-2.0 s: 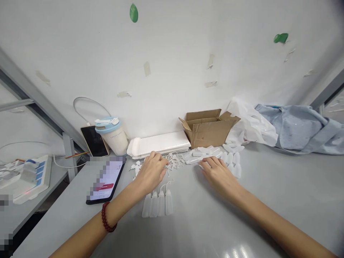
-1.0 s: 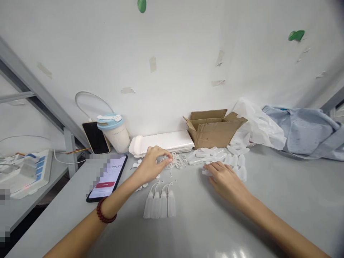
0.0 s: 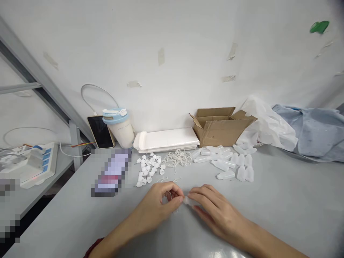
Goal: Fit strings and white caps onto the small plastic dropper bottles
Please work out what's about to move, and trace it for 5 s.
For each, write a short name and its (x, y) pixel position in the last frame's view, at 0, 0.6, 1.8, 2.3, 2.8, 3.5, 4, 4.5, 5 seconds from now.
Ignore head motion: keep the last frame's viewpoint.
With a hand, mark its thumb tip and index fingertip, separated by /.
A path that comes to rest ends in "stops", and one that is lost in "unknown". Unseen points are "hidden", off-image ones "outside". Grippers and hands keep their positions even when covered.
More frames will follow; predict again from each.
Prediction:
translucent plastic dropper bottle: (191, 201) (191, 199) (196, 207) (198, 207) (190, 205) (185, 202) (182, 201) (182, 201) (186, 203)
white string with cap: (182, 197) (184, 196) (189, 199) (192, 194) (187, 189) (182, 182) stops
left hand: (182, 199)/(185, 204) (187, 204)/(191, 196) (186, 205)/(193, 196) (189, 208)/(196, 197) (185, 208)/(193, 192) (183, 213)/(188, 192) (180, 215)/(185, 185) (181, 219)/(185, 187) (182, 202)/(181, 178)
right hand: (197, 205)/(187, 198) (199, 209)/(191, 197) (197, 214)/(188, 198) (192, 201)/(194, 197) (192, 200)/(190, 196) (194, 206)/(185, 198) (193, 209)/(184, 199) (194, 212)/(184, 199) (203, 191)/(193, 182)

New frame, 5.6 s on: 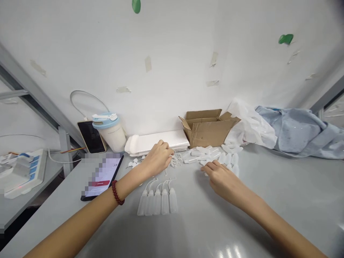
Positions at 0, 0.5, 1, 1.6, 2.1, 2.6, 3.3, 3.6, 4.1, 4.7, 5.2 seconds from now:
translucent plastic dropper bottle: (210, 173) (209, 172) (203, 175) (181, 194) (182, 197) (182, 196) (183, 194) (185, 187) (184, 193) (179, 201) (178, 202)
white string with cap: (173, 156) (171, 151) (165, 147) (174, 192) (175, 196) (177, 194) (175, 188) (182, 181) (179, 180) (176, 180) (175, 180)
left hand: (171, 156)/(172, 156) (169, 148)/(168, 152) (162, 148)/(164, 150) (178, 191)/(177, 193) (179, 197)/(182, 197) (180, 198)/(183, 196) (175, 193)/(178, 180) (180, 199)/(185, 185) (185, 202)/(187, 190) (179, 209)/(184, 196) (181, 213)/(184, 198)
right hand: (219, 177)/(205, 176) (223, 178)/(207, 177) (199, 175)/(192, 170) (185, 199)/(181, 187) (184, 202)/(178, 194) (183, 200)/(182, 196) (184, 200)/(182, 191) (183, 193)/(186, 186) (183, 196)/(187, 190) (182, 191)/(185, 188) (185, 195)/(183, 197)

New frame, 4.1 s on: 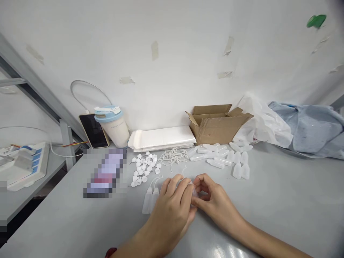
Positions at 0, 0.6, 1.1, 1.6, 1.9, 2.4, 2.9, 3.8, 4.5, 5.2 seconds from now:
translucent plastic dropper bottle: (193, 193) (188, 202) (186, 203) (190, 202) (190, 202) (190, 202) (190, 202) (190, 202) hidden hidden
translucent plastic dropper bottle: hidden hidden hidden hidden (203, 160) (199, 168) (194, 176) (195, 182) (197, 190) (199, 196)
white string with cap: hidden hidden hidden hidden (162, 161) (164, 164) (182, 171) (188, 172) (190, 167) (194, 170)
left hand: (193, 202)/(196, 189) (186, 210)/(192, 196) (189, 213)/(192, 198) (160, 169)/(166, 166) (161, 170)/(165, 167) (164, 167)/(166, 160) (179, 188)/(182, 171) (184, 197)/(192, 180) (193, 204)/(196, 184) (196, 204)/(202, 185)
right hand: (190, 195)/(194, 189) (190, 190)/(192, 187) (192, 195)/(190, 196) (205, 166)/(196, 158) (205, 166)/(196, 161) (203, 170)/(195, 167) (197, 180)/(194, 170) (197, 185)/(192, 177) (199, 184)/(188, 177) (199, 181)/(194, 187)

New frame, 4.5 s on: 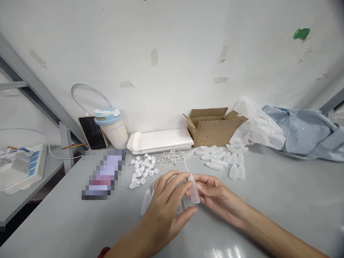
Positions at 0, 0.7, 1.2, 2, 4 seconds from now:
translucent plastic dropper bottle: (194, 191) (194, 196) (192, 200) (191, 201) hidden
white string with cap: (187, 168) (191, 171) (192, 177) (190, 180) hidden
left hand: (190, 204)/(193, 185) (194, 204)/(198, 185) (199, 213)/(198, 197) (193, 214)/(195, 199) unknown
right hand: (196, 185)/(185, 177) (196, 182)/(191, 187) (198, 182)/(195, 180) (196, 187)/(194, 183) unknown

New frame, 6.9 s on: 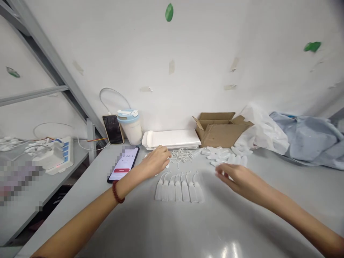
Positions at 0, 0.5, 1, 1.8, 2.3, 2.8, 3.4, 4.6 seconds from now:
translucent plastic dropper bottle: hidden (219, 166) (220, 167) (200, 181) (201, 184) (202, 181) (207, 186) (204, 190)
white string with cap: hidden (170, 153) (166, 152) (186, 174) (193, 172) (196, 168) (203, 170) (198, 174)
left hand: (168, 162)/(168, 162) (169, 153)/(169, 157) (169, 157)/(169, 159) (185, 179)/(189, 180) (190, 186)/(198, 178) (193, 196)/(202, 179) (205, 190)/(212, 175) (209, 201)/(200, 179)
right hand: (218, 172)/(219, 173) (219, 153)/(215, 152) (221, 167)/(218, 163) (206, 189)/(199, 179) (202, 190)/(198, 175) (203, 186)/(198, 174) (208, 180)/(204, 177) (204, 181)/(200, 177)

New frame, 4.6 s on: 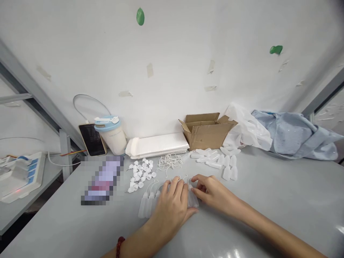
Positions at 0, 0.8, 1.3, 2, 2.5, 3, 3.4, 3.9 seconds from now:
translucent plastic dropper bottle: hidden hidden (210, 164) (208, 169) (207, 171) (193, 182) (190, 187) (186, 194)
white string with cap: hidden hidden (172, 162) (167, 170) (168, 173) (175, 184) (176, 189) (180, 188)
left hand: (200, 210)/(188, 185) (172, 172)/(173, 171) (171, 163)/(174, 164) (163, 165)/(164, 168) (160, 172)/(161, 175) (167, 181)/(167, 185) (169, 182)/(170, 186) (181, 194)/(181, 191)
right hand: (192, 187)/(189, 183) (208, 164)/(204, 162) (212, 165)/(205, 164) (207, 169)/(200, 165) (208, 173)/(202, 168) (196, 185)/(188, 177) (195, 191)/(181, 182) (191, 202)/(178, 191)

